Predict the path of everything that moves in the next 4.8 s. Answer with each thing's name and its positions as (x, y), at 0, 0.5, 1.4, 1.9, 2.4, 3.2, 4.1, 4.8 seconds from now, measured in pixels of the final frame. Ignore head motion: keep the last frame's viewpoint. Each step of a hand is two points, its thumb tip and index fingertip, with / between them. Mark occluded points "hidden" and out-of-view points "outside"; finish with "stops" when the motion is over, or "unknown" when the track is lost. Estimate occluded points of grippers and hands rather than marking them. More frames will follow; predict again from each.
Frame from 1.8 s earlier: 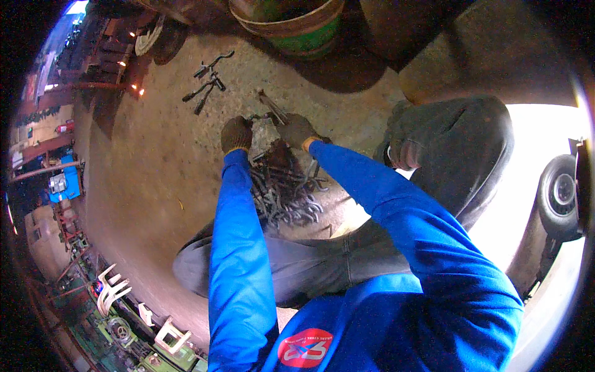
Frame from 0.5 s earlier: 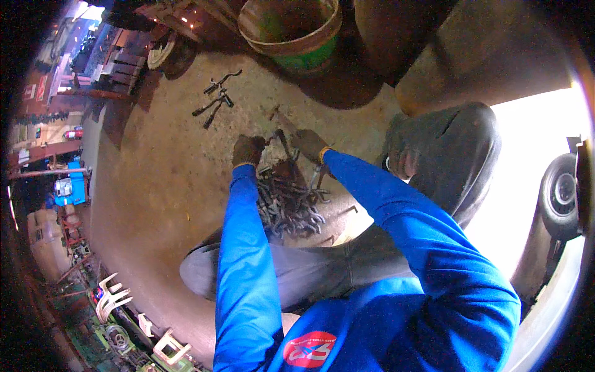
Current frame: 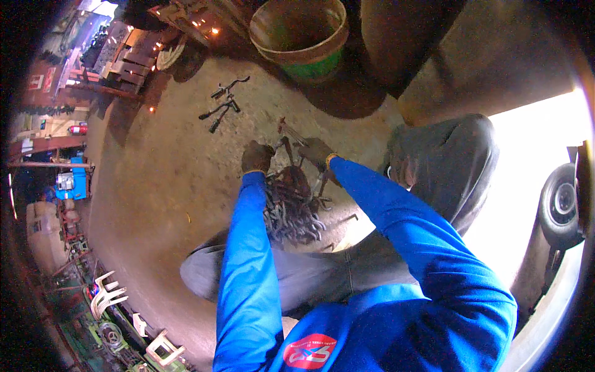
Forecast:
metal tongs with short rod at the tip: (293, 134) (259, 71) hidden hidden (311, 13) (322, 37) (292, 45) outside
bent metal socket wrench: (280, 145) (281, 146) (278, 140) (267, 127) (273, 125) (303, 108) (303, 116) (296, 109)
left hand: (271, 152)/(263, 151) (275, 151)/(272, 153) (272, 146)/(267, 155) (256, 145)/(266, 151) (274, 147)/(288, 149) (293, 131)/(307, 136) (294, 136)/(308, 139) (290, 131)/(302, 130)
right hand: (298, 154)/(303, 153) (273, 78)/(282, 75) (306, 46)/(312, 43) (306, 45)/(310, 40) (318, 12)/(321, 9) (357, 34)/(346, 26) (337, 46)/(314, 31) outside

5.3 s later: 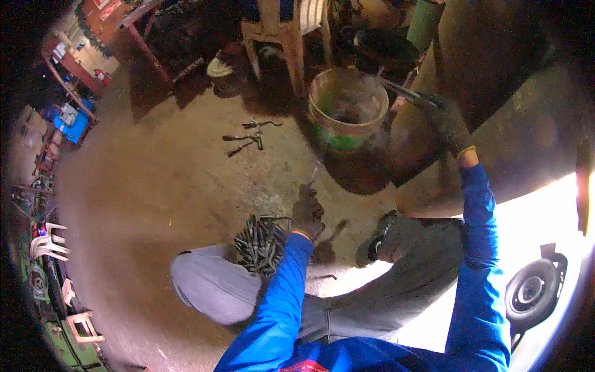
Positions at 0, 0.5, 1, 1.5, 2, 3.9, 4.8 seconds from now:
metal tongs with short rod at the tip: (401, 90) (358, 112) (348, 119) (359, 116) (352, 121) (350, 122) (313, 120)
bent metal socket wrench: (316, 169) (310, 167) (310, 166) (293, 171) (265, 182) (220, 237) (133, 242)
left hand: (307, 189)/(317, 191) (299, 187)/(310, 191) (298, 190)/(305, 193) (286, 191)/(295, 192) (256, 196)/(275, 204) (210, 220)/(217, 223) (112, 235)/(115, 236)
right hand: (428, 103)/(420, 96) (383, 124)/(377, 112) (375, 125)/(367, 120) (380, 121)/(374, 111) (378, 122)/(369, 116) (372, 126)/(355, 121) (321, 121)/(320, 115)

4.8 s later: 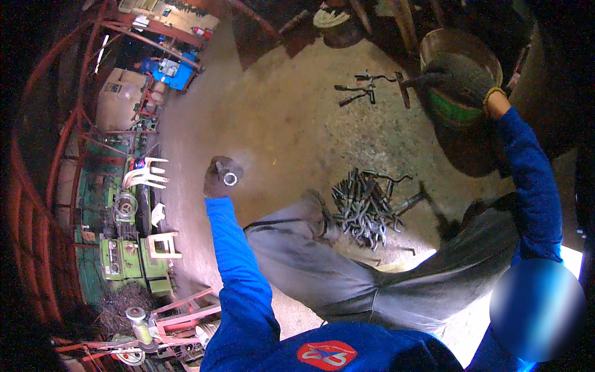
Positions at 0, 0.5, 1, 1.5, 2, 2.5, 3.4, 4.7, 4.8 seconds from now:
metal tongs with short rod at the tip: (420, 81) (426, 78) (433, 75) hidden hidden hidden (488, 60) (474, 44) (473, 45)
bent metal socket wrench: (229, 178) (225, 170) (222, 152) (298, 140) (324, 147) (349, 141) (427, 81) stops
left hand: (209, 170)/(212, 171) (209, 163)/(214, 165) (215, 158)/(219, 158) (280, 148)/(277, 154) (316, 146)/(306, 149) (334, 141)/(329, 142) (404, 88)/(416, 99) (398, 92)/(410, 97) (397, 95)/(408, 98)
right hand: (428, 83)/(428, 76) (434, 81)/(433, 76) (443, 70)/(443, 65) (456, 56)/(462, 53) (459, 76)/(463, 73) (473, 75)/(475, 72) (495, 67)/(493, 65) (499, 57)/(490, 49) (498, 58)/(489, 50)

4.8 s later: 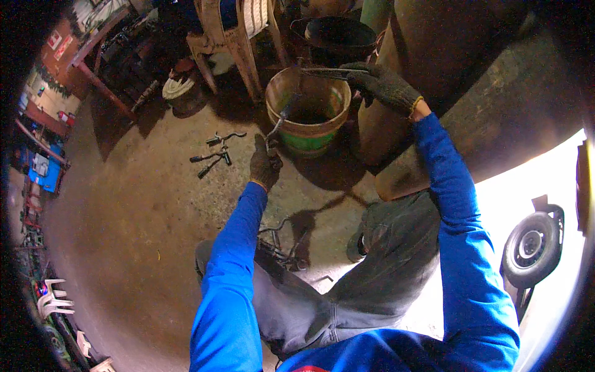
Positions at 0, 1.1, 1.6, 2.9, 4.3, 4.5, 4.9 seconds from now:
metal tongs with short rod at the tip: (326, 73) (316, 61) (332, 75) hidden (340, 58) (335, 58) (334, 52)
bent metal socket wrench: (280, 122) (271, 116) (271, 118) (264, 118) (293, 109) stops
left hand: (258, 144)/(269, 143) (256, 135)/(266, 144) (258, 140)/(268, 147) (266, 153)/(256, 142) (289, 125)/(287, 125) (288, 130)/(286, 127) (288, 129)/(289, 121)
right hand: (353, 75)/(342, 71) (349, 69)/(335, 61) (339, 79)/(336, 73) (321, 110)/(324, 100) (372, 58)/(365, 59) (368, 56)/(361, 57) (368, 54)/(362, 56)

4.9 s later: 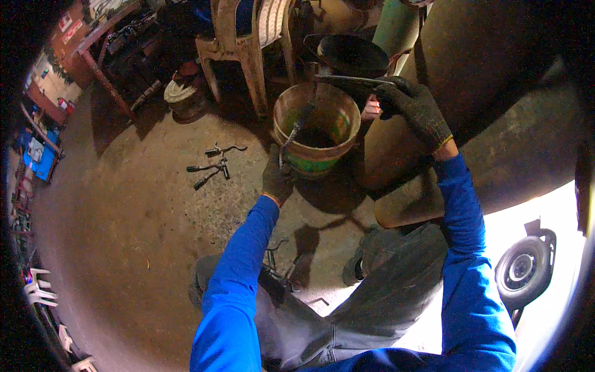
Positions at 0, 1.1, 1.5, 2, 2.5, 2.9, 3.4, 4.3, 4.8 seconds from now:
metal tongs with short rod at the tip: (349, 80) (375, 81) (363, 95) (358, 95) (307, 126) (301, 131) stops
bent metal socket wrench: (293, 135) (290, 137) (284, 147) (277, 152) (270, 157) (266, 157) (265, 157) (265, 156) (269, 163)
left hand: (288, 154)/(289, 145) (277, 156)/(280, 162) (275, 152)/(265, 159) (272, 157)/(262, 158) (261, 161)/(255, 169) (252, 161)/(249, 170) (251, 157)/(252, 169) (258, 162)/(249, 156) (266, 169)/(254, 162)
right hand: (386, 87)/(377, 87) (405, 94)/(399, 94) (394, 102)/(390, 104) (377, 98)/(377, 98) (334, 127)/(329, 116) (331, 130)/(326, 120) (331, 131)/(327, 120) (336, 130)/(330, 121) (336, 126)/(329, 117)

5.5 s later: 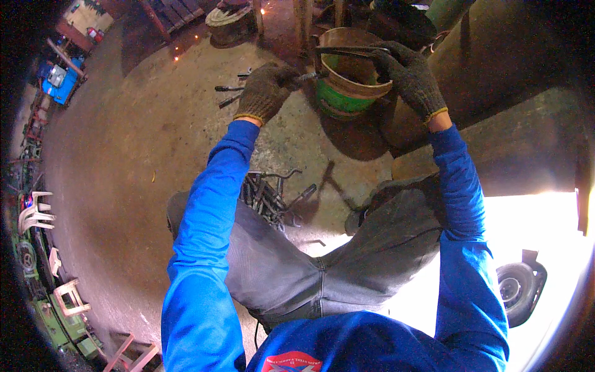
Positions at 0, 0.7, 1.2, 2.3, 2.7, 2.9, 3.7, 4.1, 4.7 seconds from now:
metal tongs with short rod at the tip: (347, 51) (345, 52) (365, 45) (364, 48) (364, 49) (374, 30) (359, 43) (370, 38) (366, 38)
bent metal socket wrench: (306, 77) (305, 79) (277, 100) (255, 110) (291, 70) (303, 67) (317, 66) (331, 63) (331, 63)
left hand: (300, 82)/(293, 77) (296, 84)/(292, 81) (267, 101)/(257, 100) (246, 112)/(238, 114) (268, 75)/(274, 83) (284, 70)/(287, 81) (292, 65)/(300, 76) (319, 71)/(317, 72) (321, 75)/(324, 68)
right hand: (382, 54)/(376, 47) (379, 54)/(375, 50) (374, 40)/(379, 42) (351, 84)/(357, 82) (374, 46)/(377, 49) (398, 32)/(394, 33) (394, 44)/(389, 44) (407, 44)/(402, 42) (404, 47)/(397, 41)

